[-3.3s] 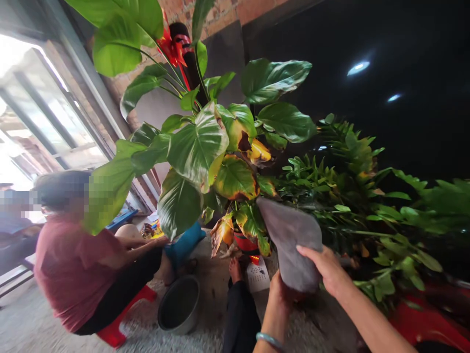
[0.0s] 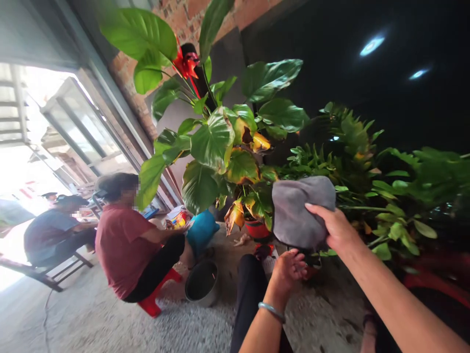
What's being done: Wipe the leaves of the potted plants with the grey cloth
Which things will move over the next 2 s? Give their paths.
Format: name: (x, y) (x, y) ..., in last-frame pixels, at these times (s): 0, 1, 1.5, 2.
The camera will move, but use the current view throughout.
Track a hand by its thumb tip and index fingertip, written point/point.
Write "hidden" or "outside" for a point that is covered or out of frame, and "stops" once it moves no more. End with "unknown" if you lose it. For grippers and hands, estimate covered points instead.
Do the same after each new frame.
grey cloth: (301, 211) (332, 242) (340, 262) (338, 250)
left hand: (294, 252)/(298, 251) (294, 220)/(294, 221) (297, 225)/(298, 227) (295, 225)/(294, 228)
right hand: (304, 209)/(306, 207) (334, 232)/(332, 232) (340, 245)/(338, 246) (341, 236)/(344, 237)

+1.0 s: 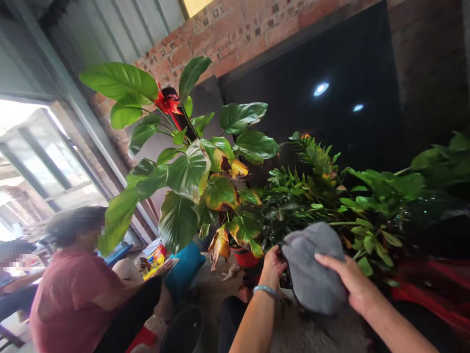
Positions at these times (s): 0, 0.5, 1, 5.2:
grey cloth: (316, 267) (326, 290) (324, 275) (277, 232)
right hand: (315, 256)/(314, 255) (322, 270)/(322, 271) (323, 258)/(327, 259) (278, 233)/(284, 231)

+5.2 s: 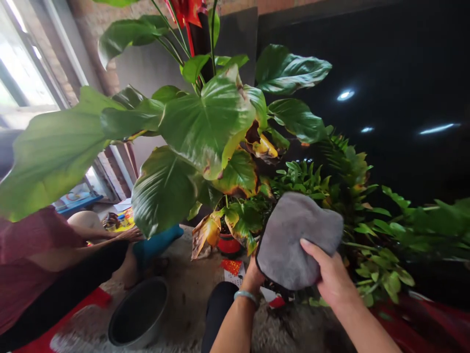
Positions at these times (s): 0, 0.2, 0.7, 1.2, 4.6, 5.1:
grey cloth: (295, 240) (284, 291) (298, 264) (315, 246) (284, 240) (285, 231)
right hand: (302, 244)/(302, 241) (288, 281)/(286, 285) (297, 269)/(298, 266) (316, 255)/(317, 255) (289, 246)/(290, 243) (290, 243)/(293, 238)

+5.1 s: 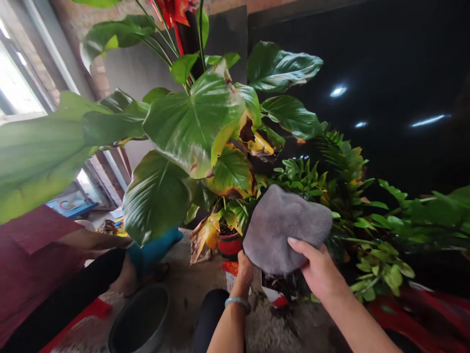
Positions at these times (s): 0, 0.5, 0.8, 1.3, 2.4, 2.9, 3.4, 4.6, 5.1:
grey cloth: (283, 230) (284, 292) (313, 286) (324, 300) (326, 223) (333, 208) hidden (319, 226) (271, 216)
right hand: (290, 242)/(292, 238) (298, 280)/(296, 280) (320, 284)/(320, 280) (346, 285)/(322, 280) (350, 247)/(335, 248) (363, 252)/(335, 250) (364, 251)/(337, 249) (352, 252)/(334, 250) (350, 252)/(335, 251)

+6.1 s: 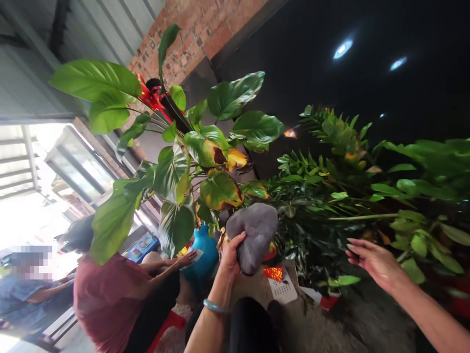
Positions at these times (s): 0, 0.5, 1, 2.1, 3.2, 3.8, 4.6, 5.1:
grey cloth: (253, 233) (260, 231) (285, 250) (319, 239) (332, 287) (321, 249) (316, 245) (276, 221)
left hand: (249, 234)/(245, 229) (256, 229)/(253, 223) (278, 242)/(276, 231) (313, 228)/(308, 217) (314, 264)/(318, 250) (308, 240)/(309, 228) (308, 245)/(307, 239) (272, 227)/(271, 224)
right hand: (344, 248)/(351, 241) (347, 248)/(349, 241) (357, 237)/(345, 236) (368, 230)/(344, 236) (374, 230)/(348, 237) (367, 233)/(353, 238) (364, 233)/(347, 237) (347, 249)/(348, 240)

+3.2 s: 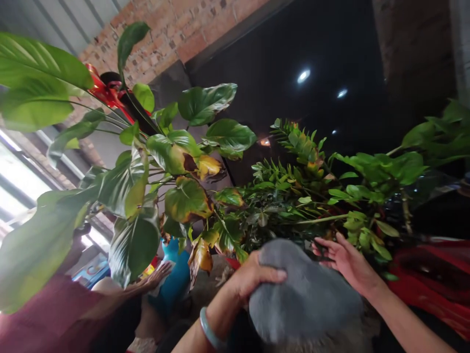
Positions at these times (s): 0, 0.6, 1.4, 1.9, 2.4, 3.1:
grey cloth: (301, 296) (290, 257) (286, 253) (250, 231) (219, 234) (234, 249)
left hand: (284, 273)/(288, 258) (279, 249)/(279, 236) (279, 254)/(279, 247) (245, 238)/(245, 234) (214, 235)/(214, 234) (230, 252)/(228, 247)
right hand: (333, 232)/(314, 240) (328, 235)/(318, 241) (326, 236)/(313, 240) (314, 253)/(314, 243) (314, 253)/(315, 246) (306, 258)/(304, 247)

